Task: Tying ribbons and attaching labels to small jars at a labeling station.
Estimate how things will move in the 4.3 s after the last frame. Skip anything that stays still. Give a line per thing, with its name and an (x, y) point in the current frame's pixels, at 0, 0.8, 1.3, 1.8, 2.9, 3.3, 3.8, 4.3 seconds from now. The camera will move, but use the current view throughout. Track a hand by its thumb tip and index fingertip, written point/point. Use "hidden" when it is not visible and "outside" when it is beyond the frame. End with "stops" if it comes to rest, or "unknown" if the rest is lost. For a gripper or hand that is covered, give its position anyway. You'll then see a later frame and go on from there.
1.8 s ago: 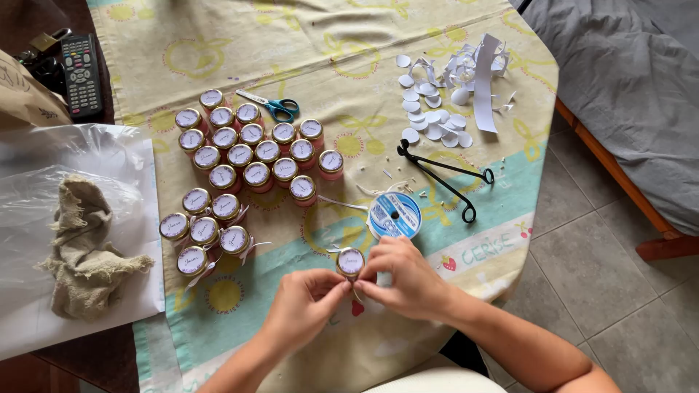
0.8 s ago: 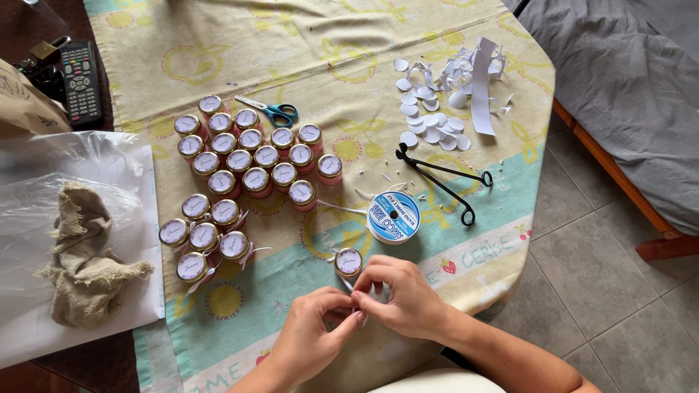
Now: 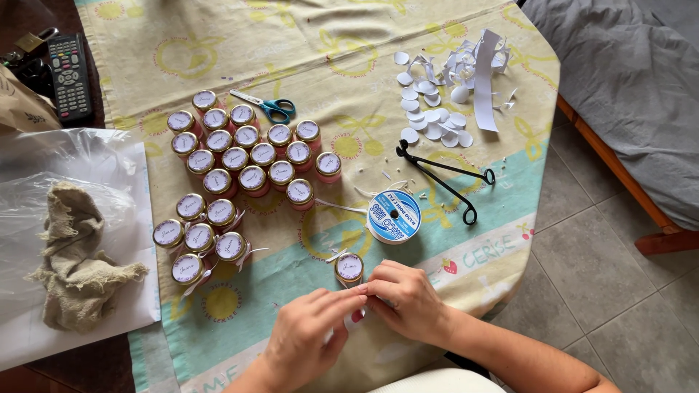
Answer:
short piece of white ribbon: (354, 290) (356, 292) (354, 296) (354, 292) (344, 276) (342, 263) (352, 268) (364, 283)
left hand: (339, 316)/(364, 297) (352, 295)/(345, 304) (349, 302)/(351, 302) (329, 301)/(342, 294) (327, 263)/(336, 271) (337, 265)/(342, 271) (326, 256)/(331, 262) (354, 294)/(362, 303)
right hand: (362, 293)/(358, 294) (359, 297)/(364, 296) (359, 302)/(358, 297) (370, 290)/(372, 287) (357, 283)/(364, 279) (360, 275)/(366, 273) (359, 275)/(367, 273) (361, 287)/(370, 290)

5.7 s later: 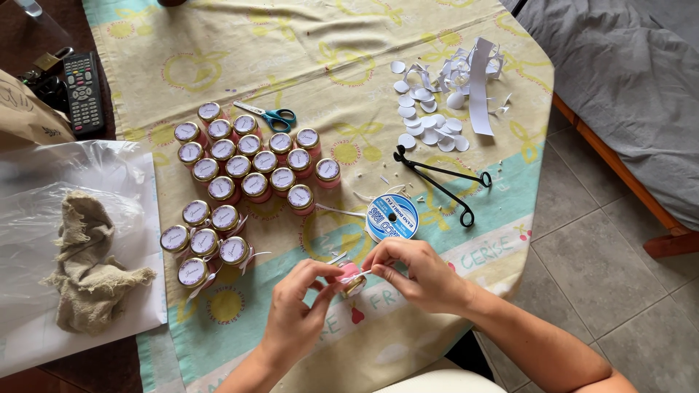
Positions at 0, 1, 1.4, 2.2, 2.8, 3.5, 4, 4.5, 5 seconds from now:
small pink jar with gold lid and white label: (351, 279) (338, 284) (345, 266) (344, 263) (342, 263) (348, 281) (345, 278) (343, 278) (341, 284)
short piece of white ribbon: (354, 276) (341, 270) (354, 243) (343, 287) (346, 278) (343, 277) (339, 268) (332, 265) (325, 268)
left hand: (341, 284)/(345, 276) (330, 257)/(343, 252) (362, 291)/(336, 260) (344, 280)/(340, 245) (341, 285)/(332, 285) (348, 283)/(348, 278) (336, 269)/(339, 268) (334, 278)/(331, 264) (336, 274)/(331, 275)
right hand: (372, 268)/(368, 269) (363, 285)/(369, 284) (373, 262)/(365, 249) (359, 268)/(362, 269) (354, 276)/(360, 276) (355, 278)/(349, 278) (342, 270)/(337, 266) (335, 271)/(335, 271) (334, 276)/(339, 275)

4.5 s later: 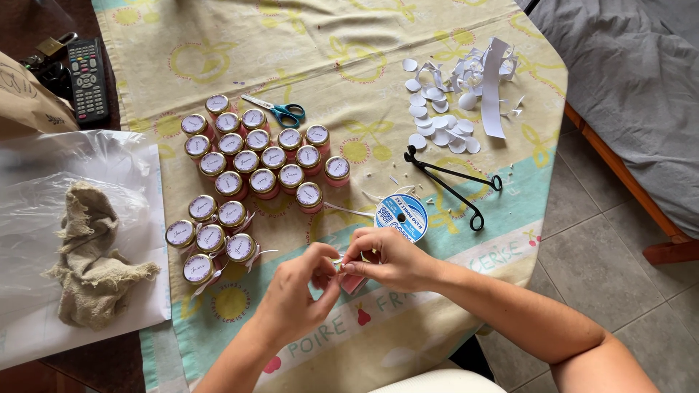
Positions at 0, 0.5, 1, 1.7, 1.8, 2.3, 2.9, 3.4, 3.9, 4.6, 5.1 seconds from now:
short piece of white ribbon: (340, 264) (334, 267) (345, 273) (347, 278) (347, 277) (344, 272) (346, 273) (344, 277) (339, 273) (342, 279) (341, 281)
left hand: (342, 278)/(339, 263) (344, 274)/(339, 275) (343, 285)/(349, 283) (349, 288)/(353, 287) (347, 286)/(354, 286) (343, 275)/(341, 272) (340, 278)/(337, 276) (341, 276)/(340, 277) (330, 270)/(335, 265) (337, 294)/(349, 290) (340, 288)/(336, 293)
right hand: (343, 271)/(342, 270) (343, 276)/(347, 275) (346, 273)/(347, 275) (346, 275)/(349, 275) (346, 274)/(348, 276) (348, 275)/(351, 274) (353, 279)/(351, 278) (345, 283)/(342, 277) (342, 283)/(341, 285) (344, 280)/(344, 284) (340, 282)/(348, 287)

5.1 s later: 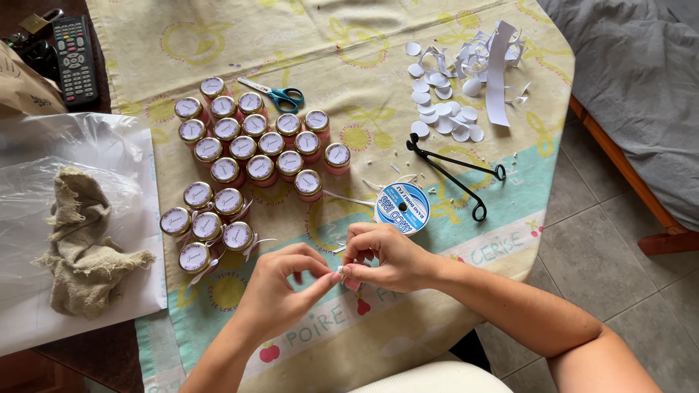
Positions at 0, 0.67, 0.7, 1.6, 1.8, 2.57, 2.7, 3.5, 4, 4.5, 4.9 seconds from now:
short piece of white ribbon: (341, 270) (343, 269) (343, 269) (340, 269) (344, 274) (347, 273) (356, 275) (349, 263) stops
left hand: (340, 277)/(336, 282) (342, 270)/(331, 276) (343, 271)/(332, 277) (346, 276)/(338, 270) (344, 275)/(349, 266) (345, 272)/(345, 269) (347, 273)/(344, 271) (352, 270)/(347, 267) (342, 267)/(348, 262) (342, 269)/(347, 261) (343, 266)/(346, 268)
right hand: (340, 271)/(349, 277) (341, 267)/(347, 270) (340, 267)/(346, 270) (341, 271)/(347, 274) (342, 269)/(345, 273) (349, 264)/(350, 270) (356, 256)/(349, 263) (351, 261)/(355, 260) (352, 267)/(351, 263) (348, 273)/(346, 267) (344, 275)/(341, 269)

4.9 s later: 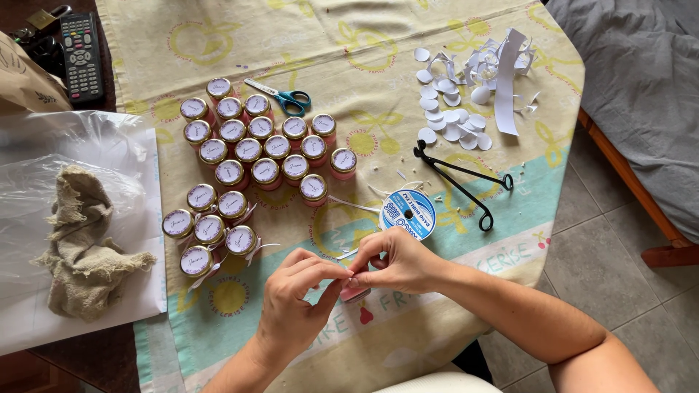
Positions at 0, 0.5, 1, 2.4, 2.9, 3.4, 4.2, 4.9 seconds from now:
short piece of white ribbon: (351, 277) (342, 282) (347, 281) (347, 288) (344, 279) (347, 281) (349, 293) (352, 287)
left hand: (346, 276)/(349, 279) (335, 286)/(330, 290) (348, 285)/(347, 282) (340, 281)/(340, 276) (340, 279)/(337, 281) (340, 279)/(336, 281) (343, 291)/(331, 285) (330, 280)/(327, 266)
right hand: (346, 285)/(344, 279) (347, 280)/(350, 281) (342, 282)/(350, 283) (342, 275)/(347, 279) (345, 274)/(346, 278) (348, 276)/(343, 277) (356, 284)/(362, 284) (379, 275)/(359, 262)

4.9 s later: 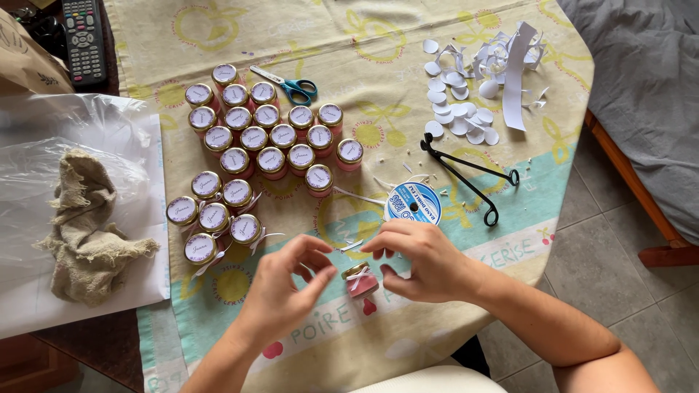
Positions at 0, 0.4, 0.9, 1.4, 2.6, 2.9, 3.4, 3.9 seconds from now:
small pink jar with gold lid and white label: (360, 281) (362, 281) (355, 264) (352, 255) stops
left hand: (336, 270)/(333, 256) (351, 275)/(350, 275) (360, 287)/(353, 253) (347, 278)/(340, 242) (351, 273)/(344, 277) (344, 274)/(343, 280) (350, 284)/(340, 276) (345, 279)/(341, 279)
right hand: (385, 266)/(366, 252) (370, 275)/(368, 266) (362, 279)/(357, 260) (370, 278)/(354, 239) (361, 268)/(372, 268) (364, 271)/(373, 270) (365, 272)/(373, 262) (359, 280)/(357, 233)

